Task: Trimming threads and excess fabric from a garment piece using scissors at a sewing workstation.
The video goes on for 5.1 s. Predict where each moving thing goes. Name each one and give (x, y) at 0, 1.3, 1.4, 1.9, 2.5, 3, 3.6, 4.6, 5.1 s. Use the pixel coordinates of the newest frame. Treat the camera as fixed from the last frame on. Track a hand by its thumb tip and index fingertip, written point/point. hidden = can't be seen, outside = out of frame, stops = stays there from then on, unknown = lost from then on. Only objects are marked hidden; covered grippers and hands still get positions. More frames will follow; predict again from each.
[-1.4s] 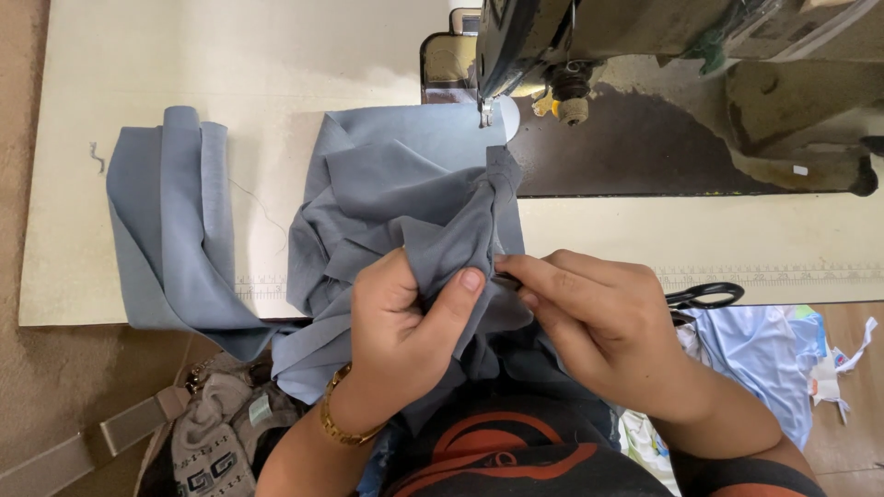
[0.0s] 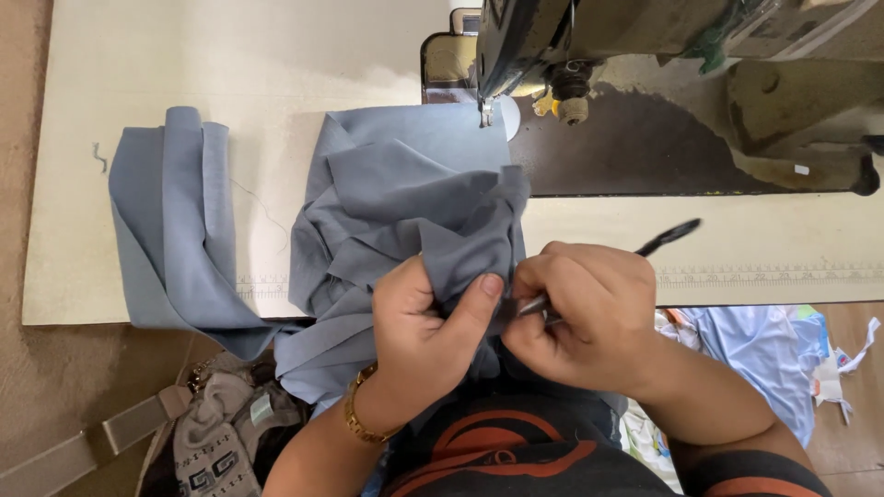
black-handled scissors: (646, 248) (641, 226) (644, 221) (682, 279) (699, 307) (695, 309) (700, 292) (691, 304) (622, 292)
left hand: (490, 277)/(470, 303) (468, 259)/(460, 297) (473, 263)/(468, 296) (470, 281)/(445, 319) (484, 292)/(474, 314) (486, 294)/(472, 322) (494, 291)/(474, 317) (487, 294)/(478, 315) (479, 284)/(456, 320)
right hand: (543, 295)/(527, 295) (510, 287)/(508, 278) (523, 290)/(512, 275) (553, 291)/(519, 255) (543, 301)/(508, 274) (541, 302)/(513, 275) (561, 295)/(542, 271) (540, 304)/(521, 278) (568, 318)/(566, 262)

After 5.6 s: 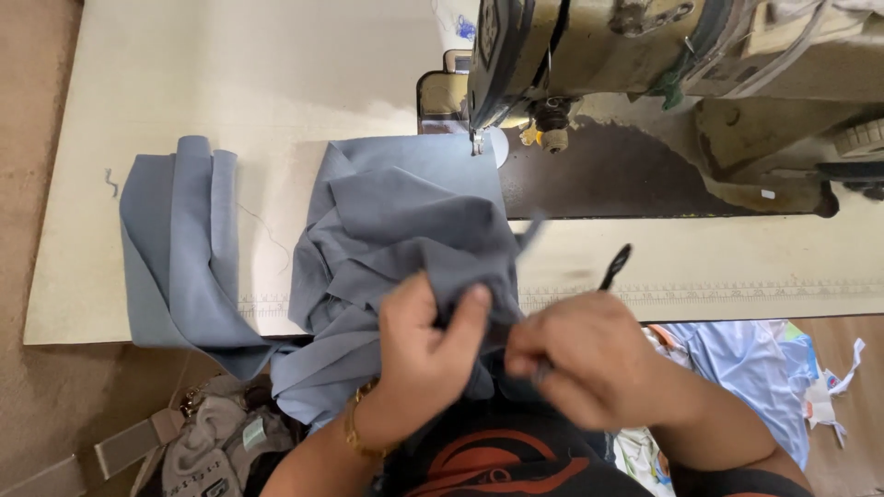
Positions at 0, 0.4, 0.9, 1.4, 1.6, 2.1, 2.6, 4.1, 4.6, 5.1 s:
grey-blue garment piece: (439, 262) (511, 189) (464, 244) (471, 257) (460, 250) stops
black-handled scissors: (609, 277) (665, 295) (628, 291) (622, 263) (610, 251) (675, 298) (676, 300) (686, 304) (691, 306) (695, 312)
left hand: (475, 282)/(472, 296) (592, 250)/(591, 224) (503, 253)/(509, 247) (510, 291)/(509, 276) (491, 270)/(494, 264) (497, 283)/(495, 266) (494, 277)/(495, 274) (498, 281)/(495, 280) (504, 282)/(496, 297) (506, 289)/(498, 295)
right hand: (520, 366)/(513, 370) (631, 321)/(614, 249) (568, 276)/(577, 291) (567, 249)/(572, 257) (610, 254)/(564, 220) (538, 291)/(518, 266) (538, 292)/(517, 266) (547, 298)/(525, 269) (548, 296)/(528, 274) (553, 300)/(530, 277)

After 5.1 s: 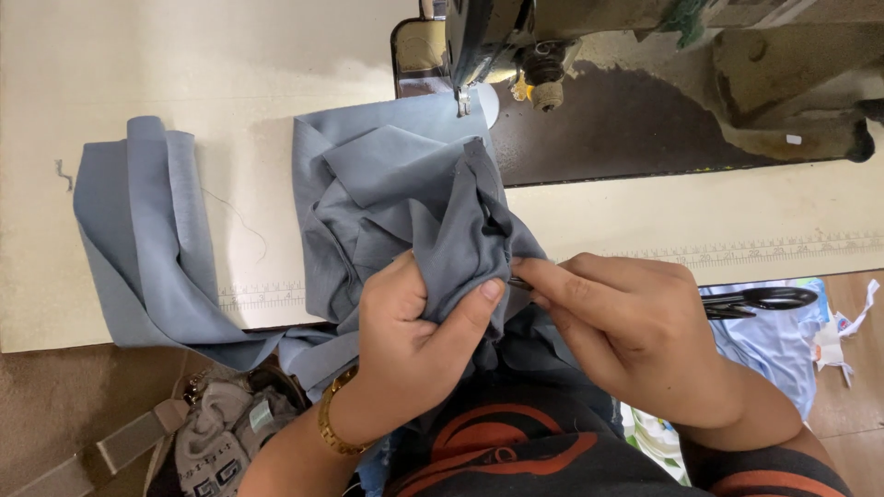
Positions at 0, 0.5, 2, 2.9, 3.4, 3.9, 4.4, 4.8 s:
black-handled scissors: (716, 304) (687, 283) (686, 287) (678, 284) (682, 289) (685, 292) (689, 287) (594, 281)
left hand: (493, 282)/(485, 288) (484, 271)/(476, 292) (466, 266)/(465, 281) (475, 274)/(468, 295) (464, 270)/(469, 283) (473, 278)/(488, 266) (480, 283)/(469, 311) (478, 284)/(478, 291)
right hand: (548, 290)/(520, 266) (545, 289)/(527, 268) (525, 289)/(502, 257) (524, 286)/(505, 267) (530, 291)/(508, 259) (531, 289)/(509, 262) (533, 295)/(511, 276) (553, 293)/(544, 258)

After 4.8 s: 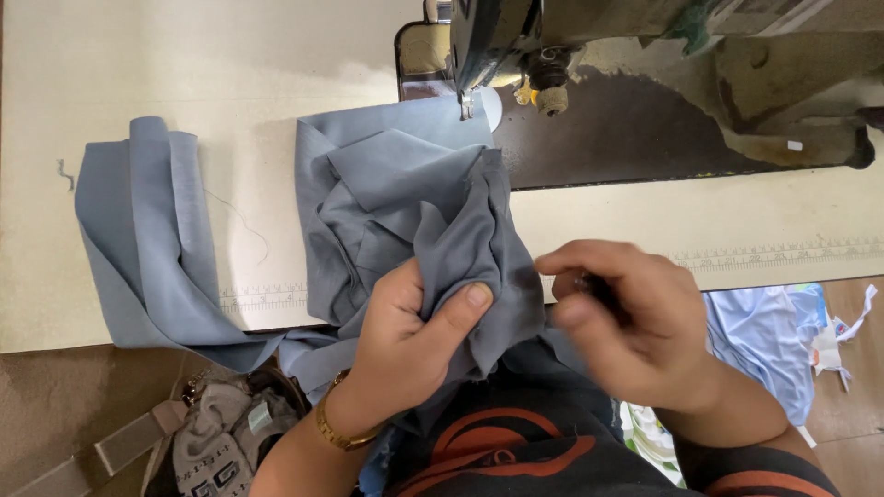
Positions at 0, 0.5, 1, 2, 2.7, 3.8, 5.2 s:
black-handled scissors: (597, 287) (619, 255) (632, 246) (698, 301) (716, 303) (695, 275) (645, 250)
left hand: (481, 289)/(480, 296) (463, 275)/(468, 262) (452, 268)/(440, 295) (474, 292)/(480, 286) (486, 302)/(454, 328) (461, 267)/(469, 253) (480, 287)/(473, 300)
right hand: (556, 298)/(547, 264) (556, 324)/(553, 325) (527, 309)/(520, 297) (536, 304)/(504, 278) (551, 317)/(514, 295) (548, 315)/(531, 284) (528, 290)/(517, 292)

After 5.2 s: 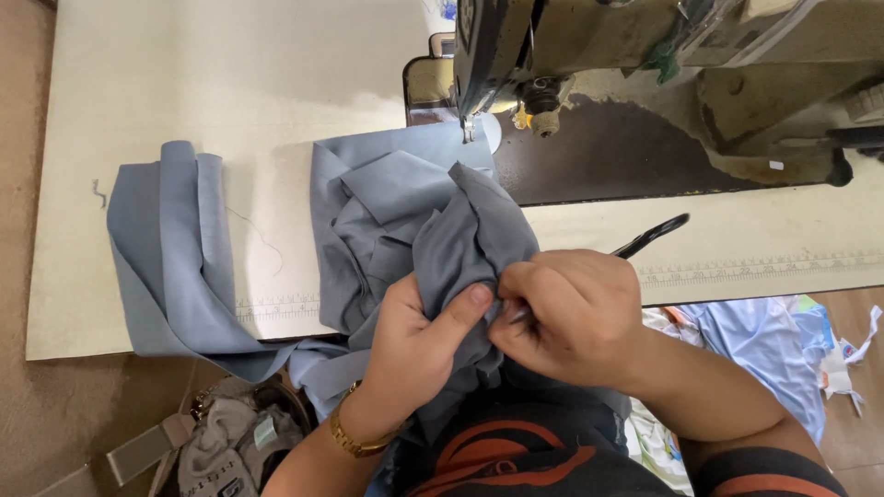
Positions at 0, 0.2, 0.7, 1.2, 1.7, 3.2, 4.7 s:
black-handled scissors: (628, 250) (611, 249) (639, 211) (665, 225) (666, 283) (690, 289) (655, 297)
left hand: (482, 289)/(476, 303) (488, 295)/(471, 319) (487, 306)/(478, 289) (453, 285)/(430, 305) (472, 292)/(457, 316) (481, 294)/(437, 328) (481, 294)/(468, 324)
right hand: (525, 289)/(515, 290) (526, 309)/(517, 314) (506, 286)/(511, 283) (569, 259)/(520, 221) (524, 297)/(499, 274) (541, 307)/(506, 287) (521, 308)/(508, 285)

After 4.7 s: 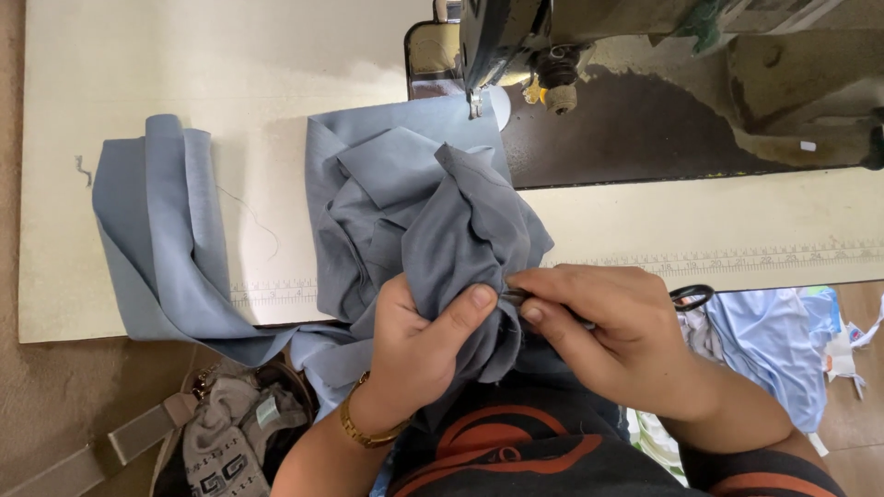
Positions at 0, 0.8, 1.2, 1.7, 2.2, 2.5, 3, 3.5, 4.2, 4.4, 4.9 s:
grey-blue garment piece: (439, 248) (440, 249) (433, 245) (428, 249) (429, 249) (426, 246) (425, 250) (421, 251) (427, 258) (427, 258) (428, 250)
black-handled scissors: (680, 300) (653, 216) (646, 242) (573, 270) (571, 275) (565, 263) (705, 347) (683, 339) (557, 293) (542, 292) (702, 313)
left hand: (486, 288)/(471, 320) (498, 292)/(463, 329) (478, 283)/(455, 318) (483, 289)/(471, 317) (486, 283)/(471, 313) (476, 270)/(469, 297) (481, 272)/(472, 287) (490, 282)/(480, 294) (494, 315)/(480, 312) (494, 314)/(482, 318) (476, 279)/(463, 315)
right hand: (530, 306)/(516, 281) (537, 289)/(532, 289) (500, 303)/(511, 277) (521, 269)/(515, 275) (519, 270)/(514, 274) (546, 274)/(506, 248) (554, 289)/(521, 256) (543, 274)/(516, 247) (531, 302)/(506, 290) (531, 300)/(516, 304) (557, 283)/(526, 261)

